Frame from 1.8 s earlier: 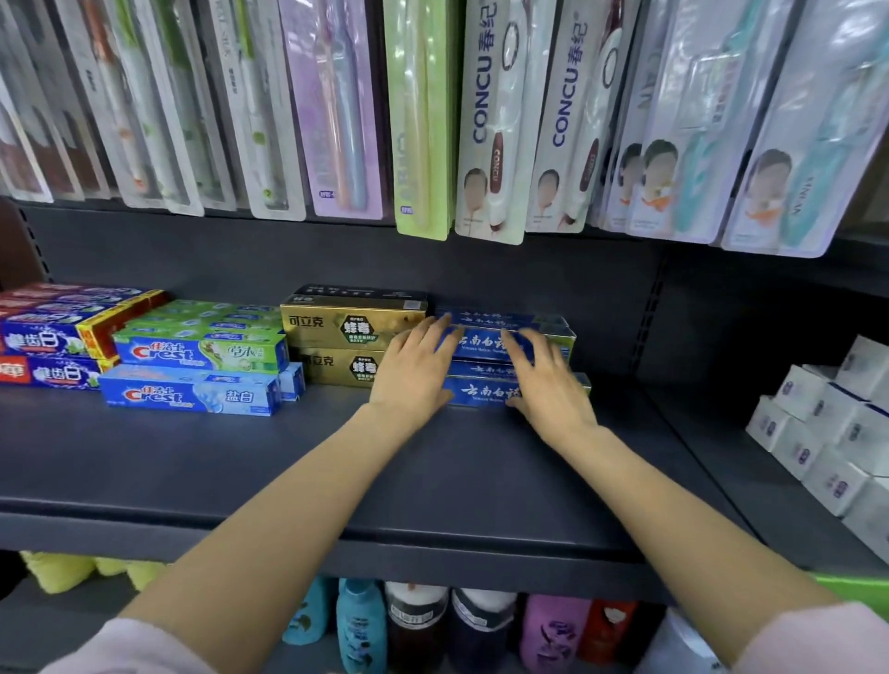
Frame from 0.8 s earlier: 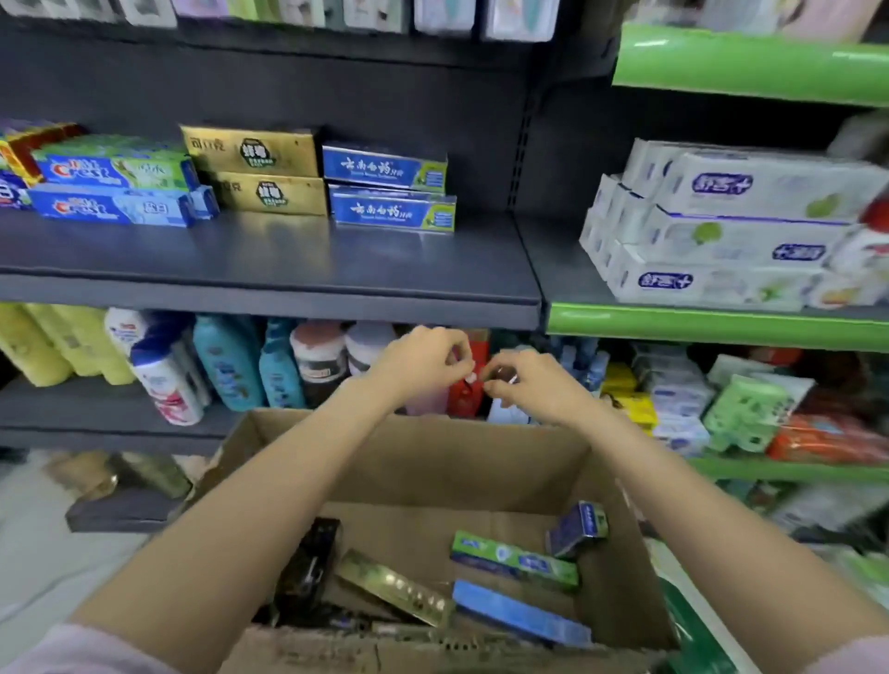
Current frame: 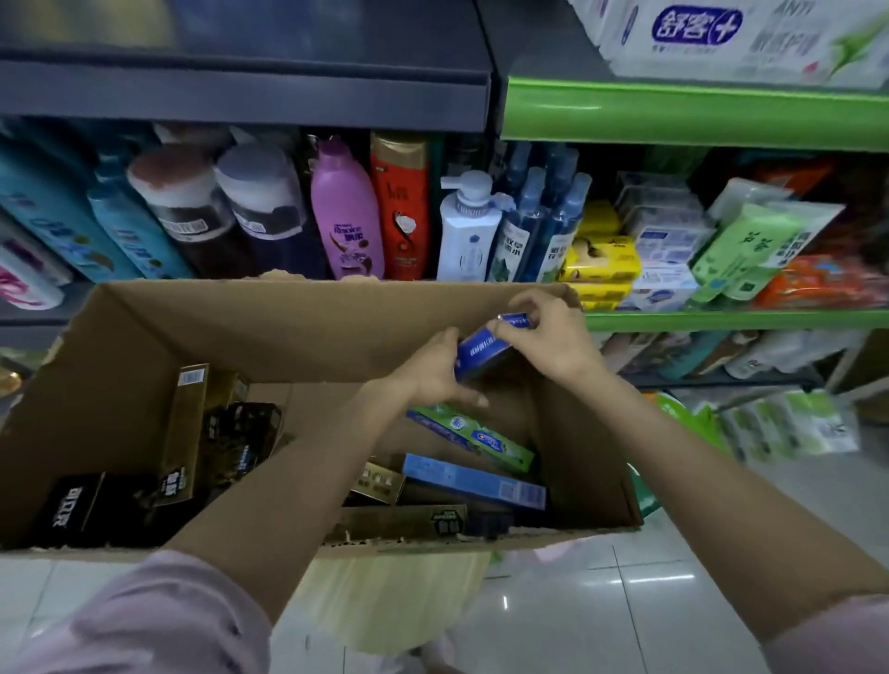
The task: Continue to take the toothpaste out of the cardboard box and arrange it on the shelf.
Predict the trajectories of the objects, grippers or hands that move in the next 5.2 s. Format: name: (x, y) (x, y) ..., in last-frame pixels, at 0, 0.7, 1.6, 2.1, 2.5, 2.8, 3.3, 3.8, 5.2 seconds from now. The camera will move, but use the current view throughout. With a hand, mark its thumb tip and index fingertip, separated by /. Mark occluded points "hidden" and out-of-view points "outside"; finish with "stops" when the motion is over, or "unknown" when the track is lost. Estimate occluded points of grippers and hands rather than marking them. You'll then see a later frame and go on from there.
dark blue Yunnan Baiyao toothpaste box: (489, 345) (242, 54) outside outside outside stops
green Crest toothpaste box: (472, 435) (472, 435) (472, 435) (472, 435) (472, 435) (472, 435) (472, 435) (462, 401) outside
light blue Crest toothpaste box: (474, 481) (474, 481) (474, 481) (474, 481) (474, 481) (474, 481) (474, 481) (484, 481) outside
left hand: (484, 403)/(466, 356) (260, 68)/(269, 96) outside outside outside (330, 219)/(336, 231) (409, 414)/(403, 395) (444, 487)/(455, 443) outside
right hand: (490, 319)/(508, 304) (302, 70)/(306, 62) outside outside outside (389, 233)/(380, 238) (465, 419)/(467, 403) (466, 421)/(472, 394) outside

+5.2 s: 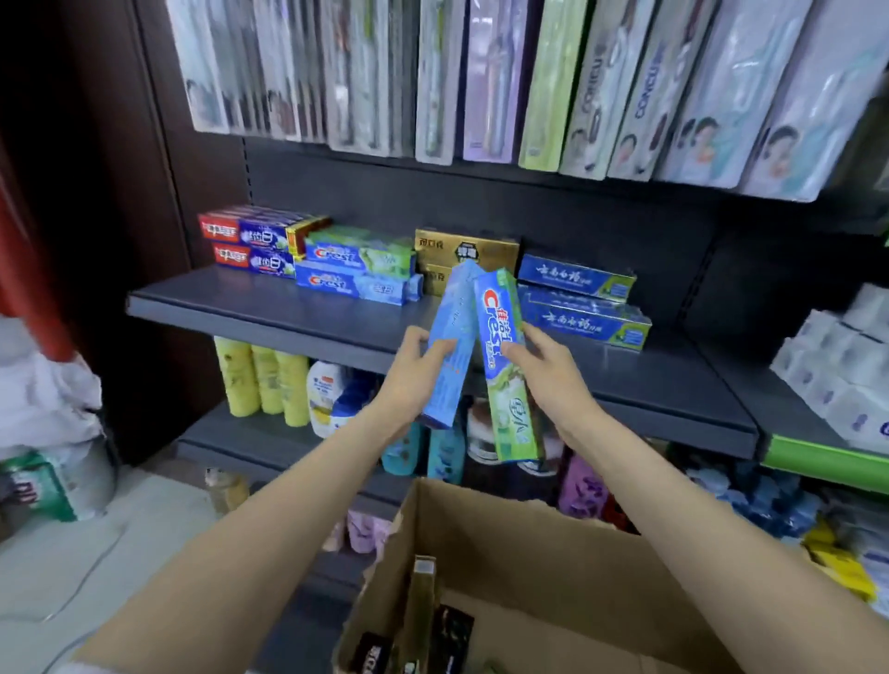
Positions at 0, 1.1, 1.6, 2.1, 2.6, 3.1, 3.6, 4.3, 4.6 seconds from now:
green Crest toothpaste box: (506, 364) (356, 259) (343, 256) stops
light blue Crest toothpaste box: (451, 343) (289, 209) (320, 230) (336, 289) stops
gold toothpaste box: (418, 614) (418, 614) (418, 614) (418, 614) (418, 614) (418, 614) (418, 598) (454, 569) (481, 528)
gold toothpaste box: outside outside outside outside outside outside outside (517, 607) (528, 562)
left hand: (451, 337)/(437, 355) (287, 235)/(272, 209) (300, 258)/(310, 217) (317, 291)/(346, 264) (336, 286)/(356, 274) (427, 441)/(427, 442) (442, 611)/(436, 602) (464, 571)/(452, 534) (486, 521)/(474, 486)
right hand: (504, 343)/(497, 327) (342, 259)/(340, 237) (342, 210)/(355, 211) (367, 297)/(375, 275) (374, 300)/(380, 295) (453, 445)/(448, 450) (499, 668)/(506, 648) (511, 565)/(533, 546) (536, 518)/(546, 496)

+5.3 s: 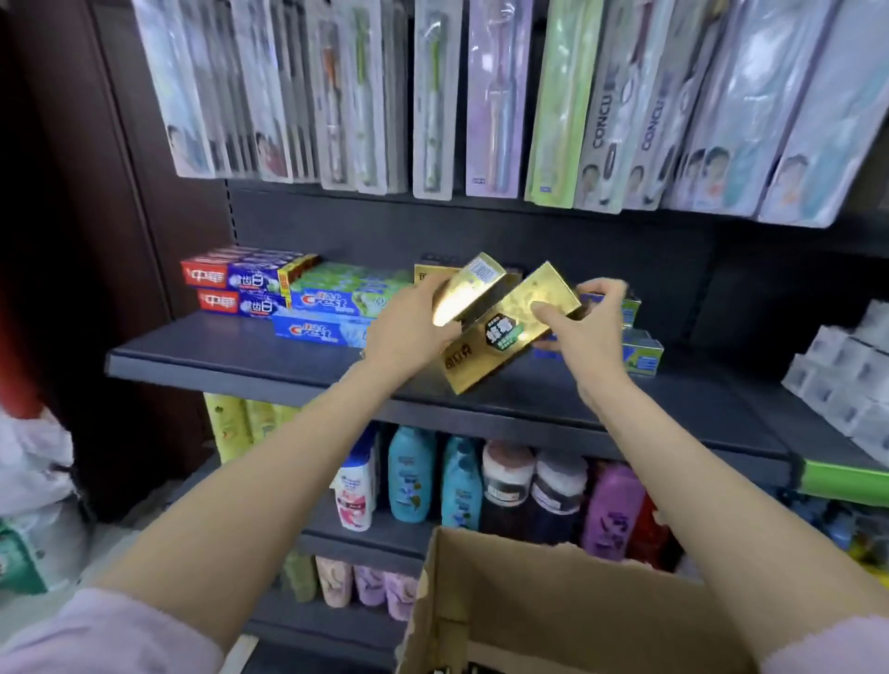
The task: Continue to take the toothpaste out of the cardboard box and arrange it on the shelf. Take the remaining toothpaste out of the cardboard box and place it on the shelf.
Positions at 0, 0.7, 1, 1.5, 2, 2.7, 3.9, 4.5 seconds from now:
gold toothpaste box: (456, 296) (425, 278) (435, 282) (456, 277) (464, 281) (471, 289) hidden hidden
gold toothpaste box: (508, 328) (464, 322) (470, 324) (470, 324) (470, 324) (470, 324) hidden hidden
gold toothpaste box: outside outside outside outside outside outside outside (465, 624)
left hand: (459, 320)/(453, 272) (446, 279)/(437, 262) (457, 275)/(457, 265) (474, 281)/(487, 259) (479, 289)/(497, 261) (506, 420)/(503, 408) outside (494, 669)/(456, 670)
right hand: (533, 306)/(576, 284) (507, 329)/(517, 305) (484, 269)/(505, 259) (499, 293)/(508, 257) (513, 302)/(519, 273) (532, 445)/(524, 440) outside (539, 659)/(555, 668)

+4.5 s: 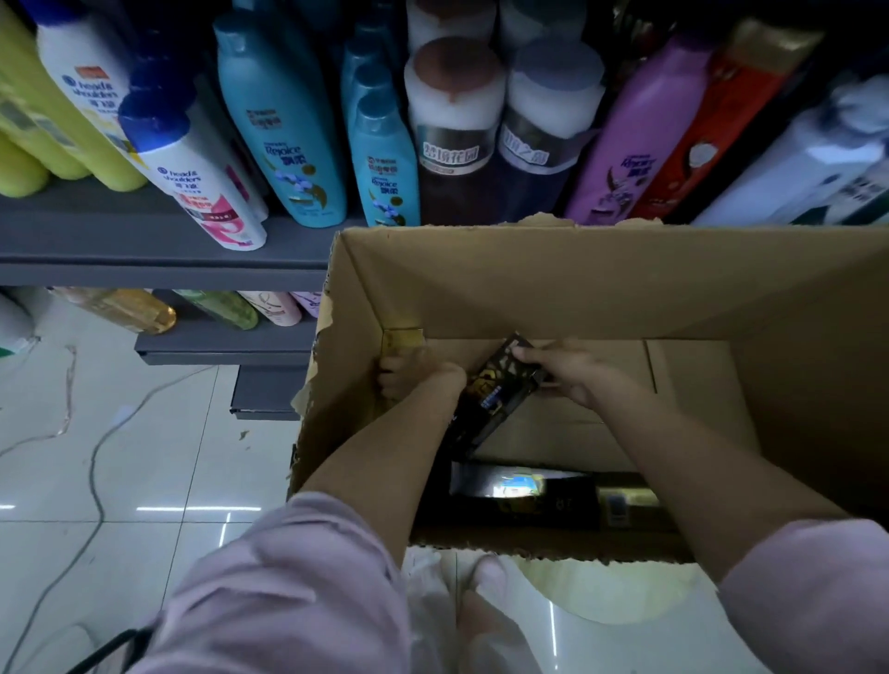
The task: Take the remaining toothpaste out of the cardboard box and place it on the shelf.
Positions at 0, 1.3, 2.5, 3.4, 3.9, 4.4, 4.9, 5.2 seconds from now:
gold toothpaste box: (401, 364) (503, 349) outside outside outside outside stops
black toothpaste box: (489, 396) (579, 360) outside outside stops
left hand: (460, 365)/(421, 369) (545, 374)/(494, 295) unknown
right hand: (510, 352)/(528, 353) (574, 402)/(581, 362) outside outside outside outside (605, 382)/(588, 365) (612, 504)/(595, 445)

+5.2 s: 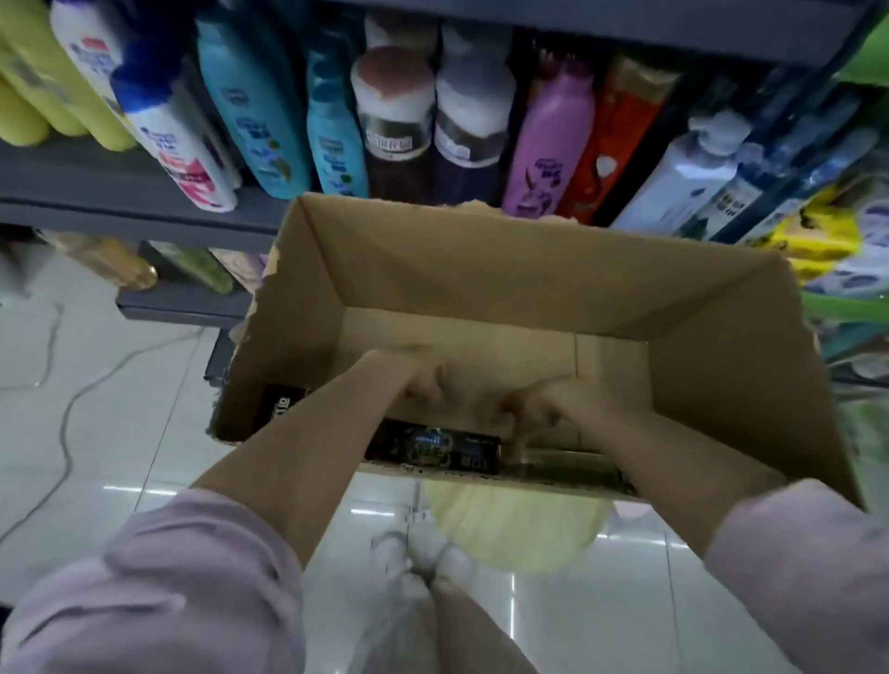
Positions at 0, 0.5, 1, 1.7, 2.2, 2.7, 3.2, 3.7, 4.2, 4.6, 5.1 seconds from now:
gold toothpaste box: (563, 466) (552, 419) (530, 385) (536, 292) outside outside outside stops
black toothpaste box: (431, 447) (454, 454) (444, 432) (463, 281) outside outside outside outside outside outside outside
left hand: (439, 404)/(434, 397) (458, 468)/(471, 418) (439, 459)/(453, 401) (487, 250)/(469, 206) outside outside outside outside outside outside (281, 249)/(258, 205)
right hand: (507, 459)/(510, 416) (504, 422)/(504, 389) (506, 370)/(504, 342) (529, 245)/(533, 206) outside outside outside outside outside outside (346, 267)/(336, 270)

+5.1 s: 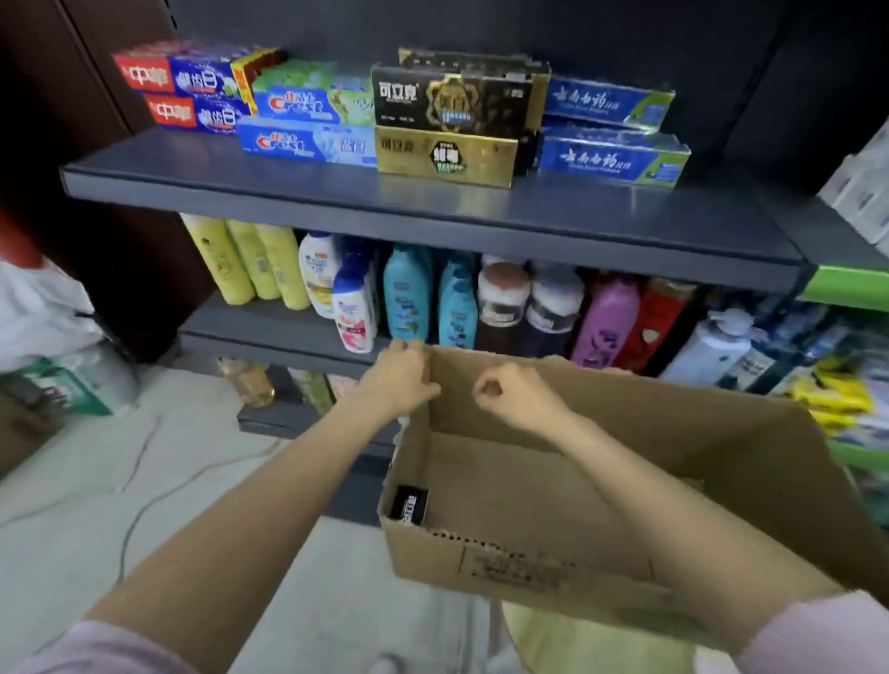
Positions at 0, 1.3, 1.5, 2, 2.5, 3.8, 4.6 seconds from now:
black toothpaste box: (408, 506) (516, 482) (522, 490) (505, 500) (498, 488) (488, 235) (430, 161)
light blue toothpaste box: hidden (639, 593) (639, 593) (639, 593) (614, 534) (667, 267) (522, 145)
left hand: (437, 386)/(420, 357) (525, 498)/(517, 430) (538, 508)/(530, 473) (514, 521)/(505, 484) (515, 500)/(505, 472) (522, 217)/(504, 190) (454, 135)/(464, 117)
right hand: (480, 400)/(471, 402) (532, 449)/(544, 437) (576, 439)/(568, 449) (603, 598)/(566, 524) (573, 531)/(573, 498) (574, 205)/(594, 188) (535, 84)/(516, 95)

